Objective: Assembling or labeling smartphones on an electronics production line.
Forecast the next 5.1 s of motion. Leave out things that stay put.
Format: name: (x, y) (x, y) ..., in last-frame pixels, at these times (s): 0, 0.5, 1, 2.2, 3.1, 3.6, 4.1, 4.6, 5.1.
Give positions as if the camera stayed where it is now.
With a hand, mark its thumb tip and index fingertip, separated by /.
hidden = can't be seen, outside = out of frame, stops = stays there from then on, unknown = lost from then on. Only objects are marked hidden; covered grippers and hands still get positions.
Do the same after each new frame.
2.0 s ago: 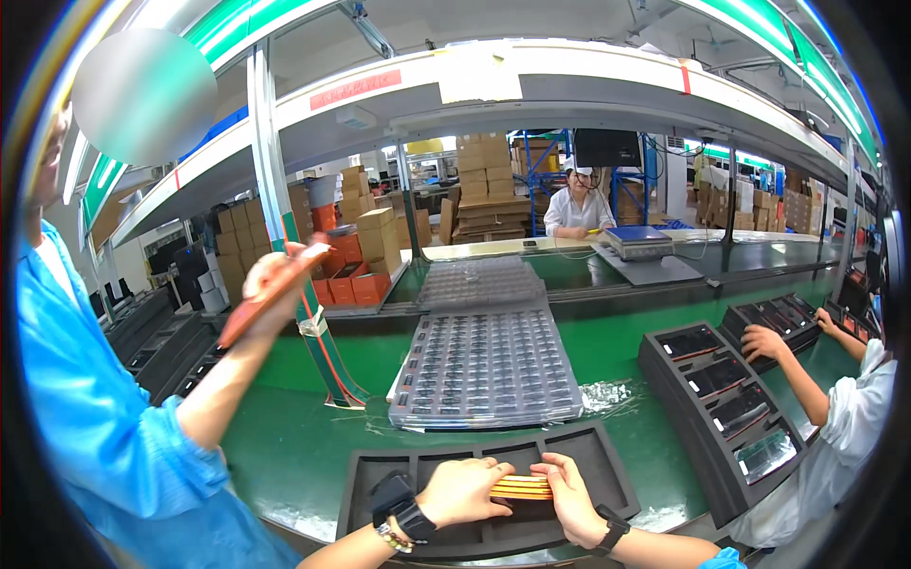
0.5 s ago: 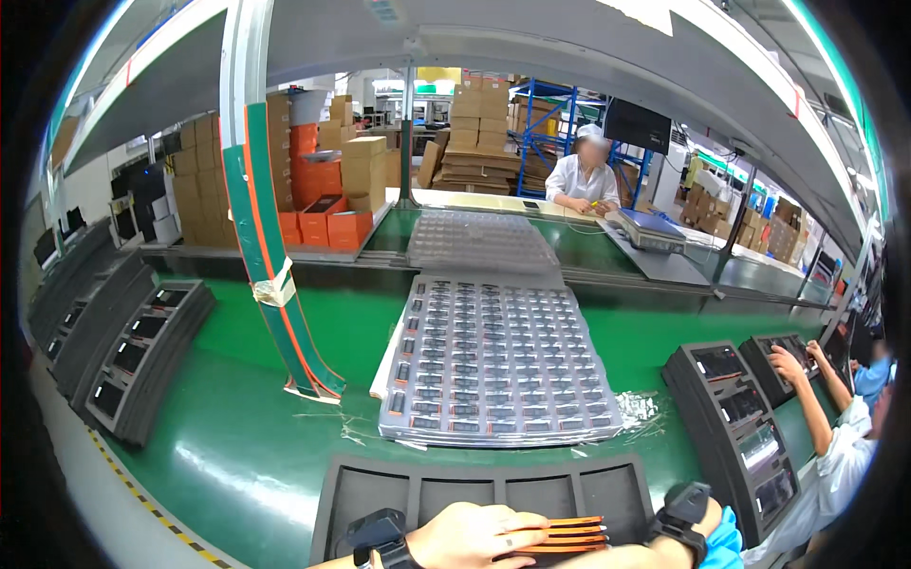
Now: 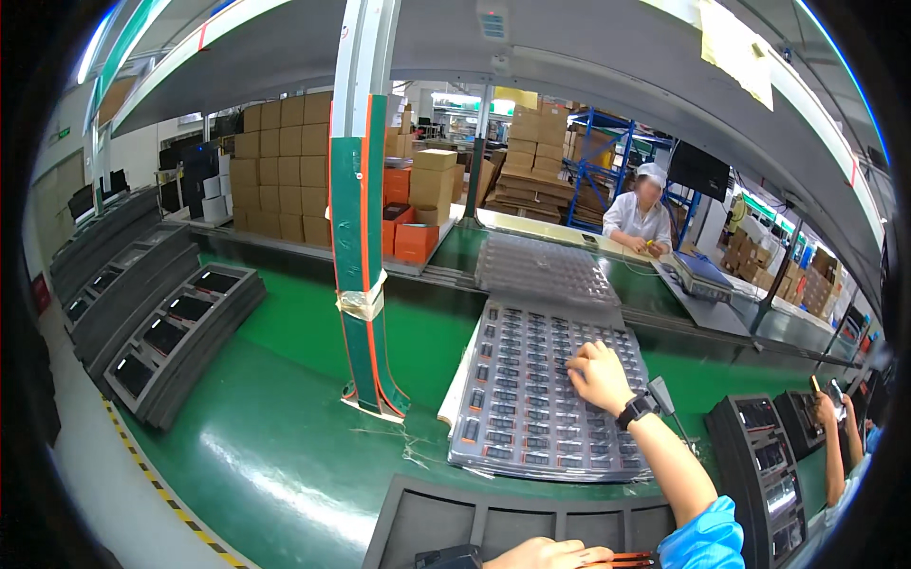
stack of orange-edged smartphones: (615, 560) (614, 560) (613, 559) (616, 559) outside outside outside stops
left hand: outside outside outside/(606, 568) outside/(605, 563) (585, 561)/(607, 536) (585, 563)/(605, 546) (584, 557)/(598, 546) stops
right hand: (575, 372)/(571, 368) (568, 361)/(568, 358) (567, 353)/(568, 349) (566, 345)/(570, 343) (602, 558)/(600, 550) (600, 562)/(603, 552) (643, 528)/(649, 504) (636, 545)/(643, 538) (626, 558)/(631, 553)

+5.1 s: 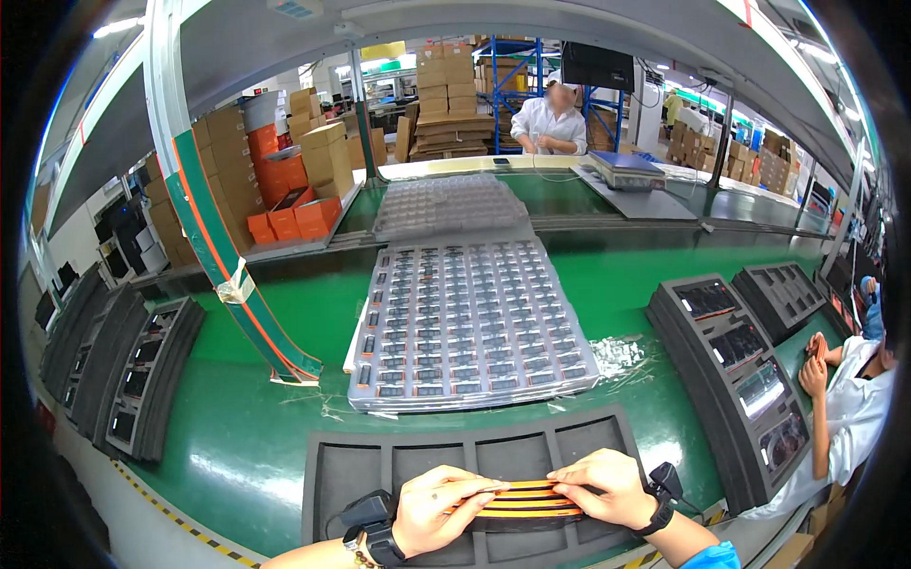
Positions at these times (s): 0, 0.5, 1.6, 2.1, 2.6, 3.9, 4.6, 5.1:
stack of orange-edged smartphones: (518, 504) (509, 504) (518, 502) (510, 502) (492, 499) (516, 496) stops
left hand: (492, 494)/(501, 481) (488, 492)/(485, 481) (486, 486)/(485, 479) (478, 482)/(478, 471) (468, 473)/(475, 471) (489, 489)/(491, 477) stops
right hand: (558, 488)/(561, 483) (533, 497)/(531, 472) (568, 479)/(576, 472) (558, 500)/(561, 489) (495, 510)/(505, 487) (586, 478)/(605, 470) (571, 487)/(576, 482) (563, 516)/(563, 500)

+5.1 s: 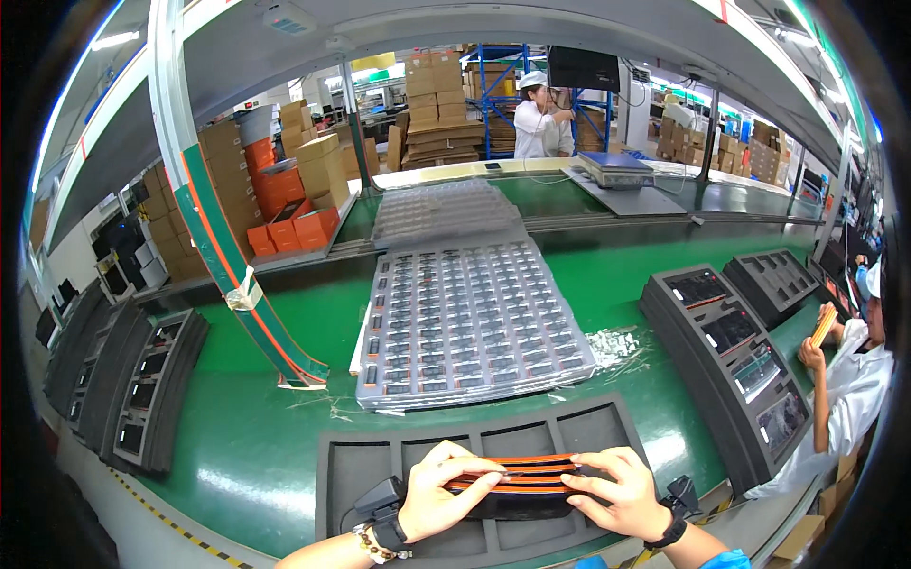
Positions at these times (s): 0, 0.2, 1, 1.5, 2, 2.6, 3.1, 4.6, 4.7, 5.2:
left hand: (493, 479)/(497, 470) (495, 483)/(500, 472) (507, 502)/(502, 482) (505, 496)/(499, 477) (507, 493)/(503, 475) (501, 493)/(498, 477) (501, 496)/(500, 480) (503, 493)/(503, 482) (503, 492)/(501, 482) (508, 509)/(503, 455)
right hand: (570, 501)/(568, 484) (549, 497)/(554, 481) (576, 491)/(568, 479) (578, 485)/(571, 475) (579, 480)/(583, 475) (580, 486)/(578, 475) (581, 483)/(583, 470) (572, 492)/(580, 480) (564, 500)/(576, 485) (562, 521)/(573, 498)

